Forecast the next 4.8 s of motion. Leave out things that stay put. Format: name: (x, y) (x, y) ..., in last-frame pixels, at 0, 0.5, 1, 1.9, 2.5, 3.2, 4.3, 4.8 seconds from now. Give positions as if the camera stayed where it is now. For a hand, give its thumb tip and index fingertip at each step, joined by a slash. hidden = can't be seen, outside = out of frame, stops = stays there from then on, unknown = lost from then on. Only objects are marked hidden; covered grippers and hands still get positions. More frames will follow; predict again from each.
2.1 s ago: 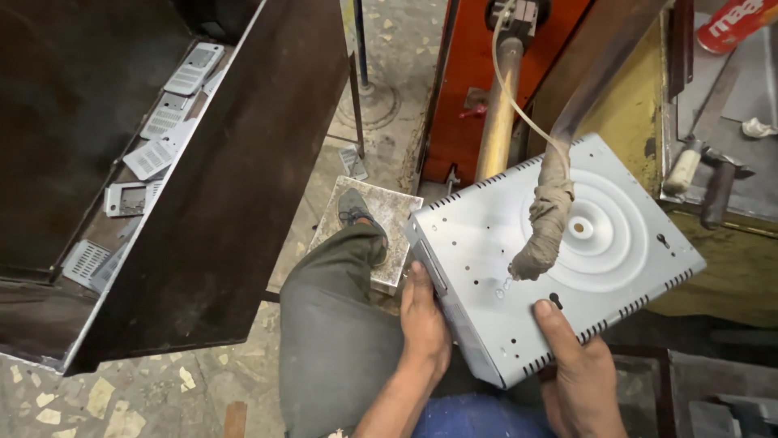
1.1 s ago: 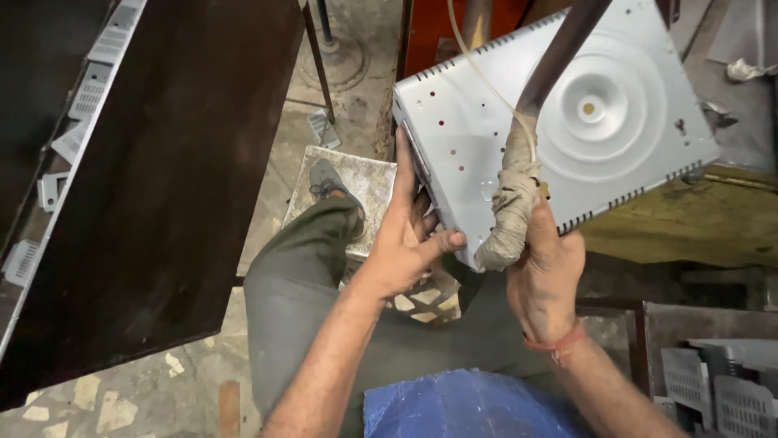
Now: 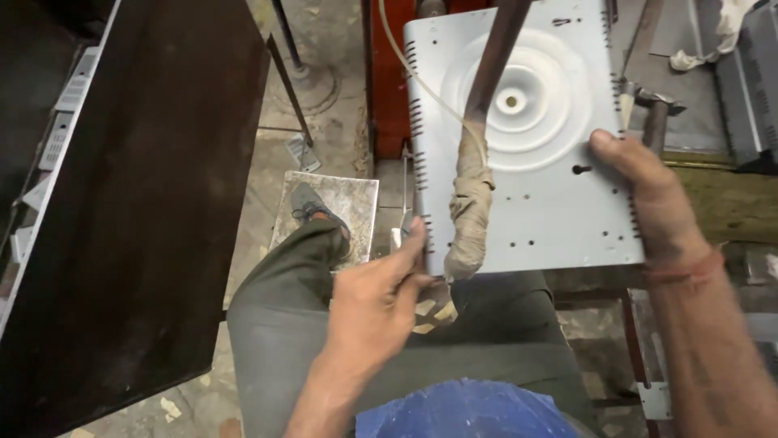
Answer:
grey metal casing with circular embossing: (523, 140) (504, 131) (492, 128) (414, 139) (436, 176) (487, 237) (536, 211) (531, 210)
left hand: (418, 274)/(418, 218) (406, 273)/(416, 223) (387, 272)/(394, 222) (314, 253)/(304, 203) (351, 254)/(334, 209) (435, 280)/(409, 208) (437, 289)/(428, 216) (429, 280)/(424, 210)
right hand: (597, 140)/(565, 143) (574, 141)/(541, 132) (564, 132)/(541, 107) (492, 159)/(474, 152) (499, 196)/(463, 197) (470, 290)/(482, 203) (505, 280)/(482, 222) (501, 274)/(481, 219)

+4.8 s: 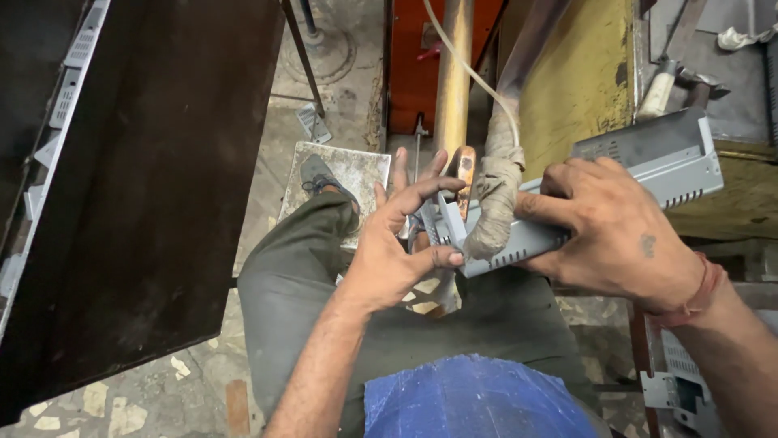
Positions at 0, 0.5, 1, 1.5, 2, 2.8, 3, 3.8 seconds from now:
grey metal casing with circular embossing: (577, 198) (579, 193) (580, 193) (506, 328) (436, 366) (373, 196) (378, 160) (371, 153)
left hand: (458, 267)/(460, 192) (460, 263)/(426, 162) (440, 227)/(443, 168) (350, 295)/(363, 234) outside/(334, 429) (454, 221)/(432, 217) (459, 192)/(433, 180) (452, 186)/(428, 181)
right hand: (535, 265)/(520, 205) (528, 263)/(518, 209) (532, 247)/(509, 205) (534, 382)/(524, 295) (774, 383)/(620, 237) (482, 284)/(494, 227) (488, 250)/(501, 200) (505, 220)/(503, 191)

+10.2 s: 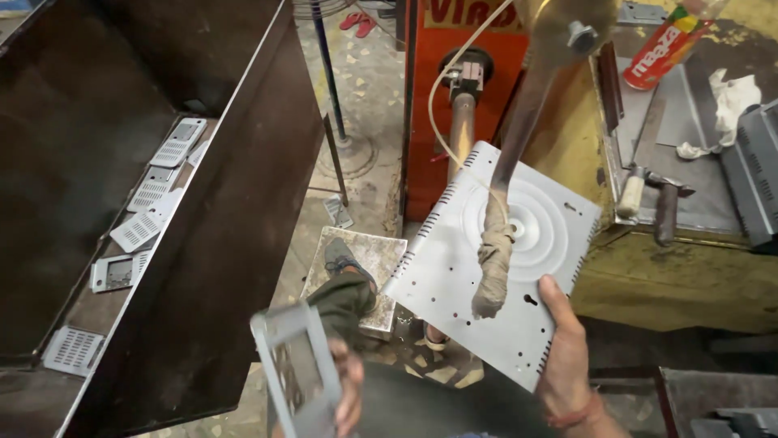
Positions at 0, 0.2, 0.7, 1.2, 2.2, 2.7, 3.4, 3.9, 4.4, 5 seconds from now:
grey metal casing with circular embossing: (498, 262) (504, 274) (507, 285) (508, 265) (518, 213) (499, 232) (526, 216) (528, 209) (531, 221) (527, 218)
small grey vented metal end panel: hidden (364, 345) (435, 345) (433, 317) (427, 262) hidden hidden hidden hidden hidden
right hand: (543, 276)/(495, 258) (528, 299)/(490, 288) (518, 323)/(516, 304) (516, 311)/(506, 292) (522, 262)/(505, 245) (551, 263)/(526, 246) (580, 229)/(560, 230) (583, 233)/(559, 223) (581, 243)/(555, 223) (585, 237)/(559, 231)

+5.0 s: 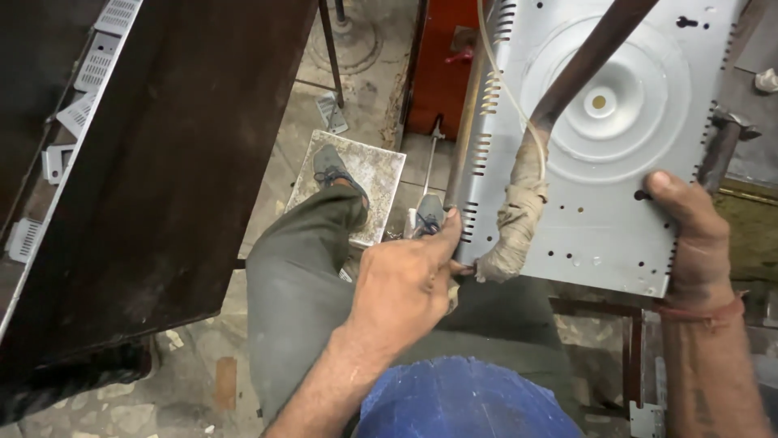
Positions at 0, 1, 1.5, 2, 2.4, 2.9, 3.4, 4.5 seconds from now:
grey metal casing with circular embossing: (590, 140) (563, 140) (547, 135) (519, 125) (488, 118) (506, 133) (498, 210) (604, 220)
small grey vented metal end panel: hidden hidden hidden hidden hidden hidden (465, 260) (467, 241)
left hand: (441, 261)/(461, 211) (417, 261)/(432, 204) (399, 258)/(406, 188) (372, 241)/(378, 165) (353, 227)/(356, 150) (392, 238)/(381, 164) (464, 253)/(435, 177) (480, 281)/(483, 193)
right hand: (658, 177)/(617, 163) (627, 178)/(583, 149) (615, 185)/(598, 194) (588, 166)/(547, 169) (576, 169)/(539, 141) (590, 181)/(548, 179) (511, 270)/(548, 233) (532, 288)/(534, 233)

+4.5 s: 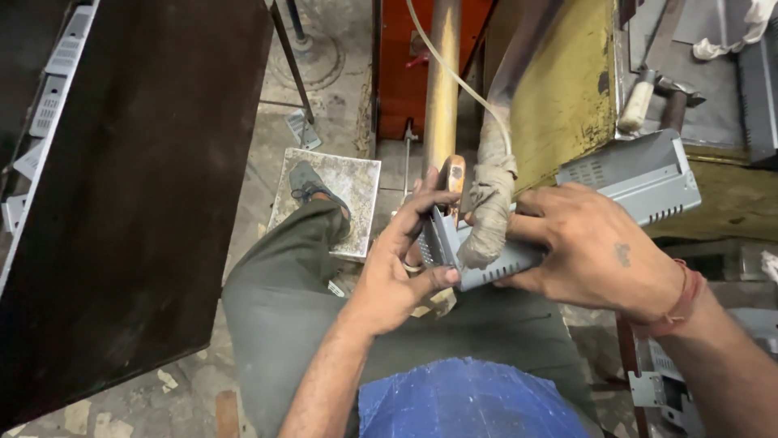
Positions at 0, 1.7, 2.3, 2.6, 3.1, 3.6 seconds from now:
grey metal casing with circular embossing: (571, 209) (481, 382) (378, 232) (376, 174) (368, 161) (372, 164)
small grey vented metal end panel: (442, 247) (481, 382) (498, 295) hidden hidden hidden
right hand: (514, 285)/(508, 230) (713, 357)/(625, 245) (488, 319)/(505, 255) (487, 262)/(496, 215) (519, 233)/(515, 208) (497, 242)/(499, 212)

